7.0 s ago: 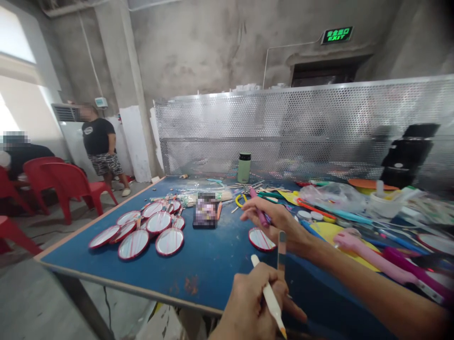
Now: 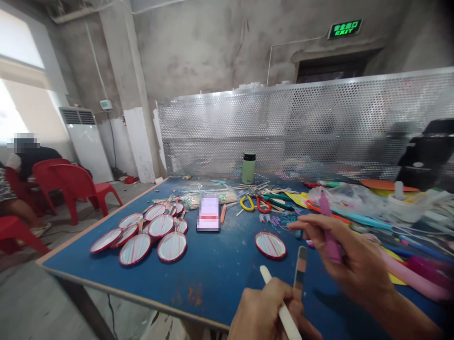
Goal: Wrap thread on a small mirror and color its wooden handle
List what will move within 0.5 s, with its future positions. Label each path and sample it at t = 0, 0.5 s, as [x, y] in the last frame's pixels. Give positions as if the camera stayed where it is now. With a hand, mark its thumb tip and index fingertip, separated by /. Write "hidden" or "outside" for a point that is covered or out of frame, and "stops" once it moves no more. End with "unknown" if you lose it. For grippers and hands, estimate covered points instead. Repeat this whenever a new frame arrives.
white marker with orange tip: [279, 302] [295, 310]
pink pen: [330, 230] [374, 275]
left hand: [300, 302]/[306, 317] [310, 291]/[318, 315]
right hand: [310, 231]/[301, 221] [378, 284]/[360, 258]

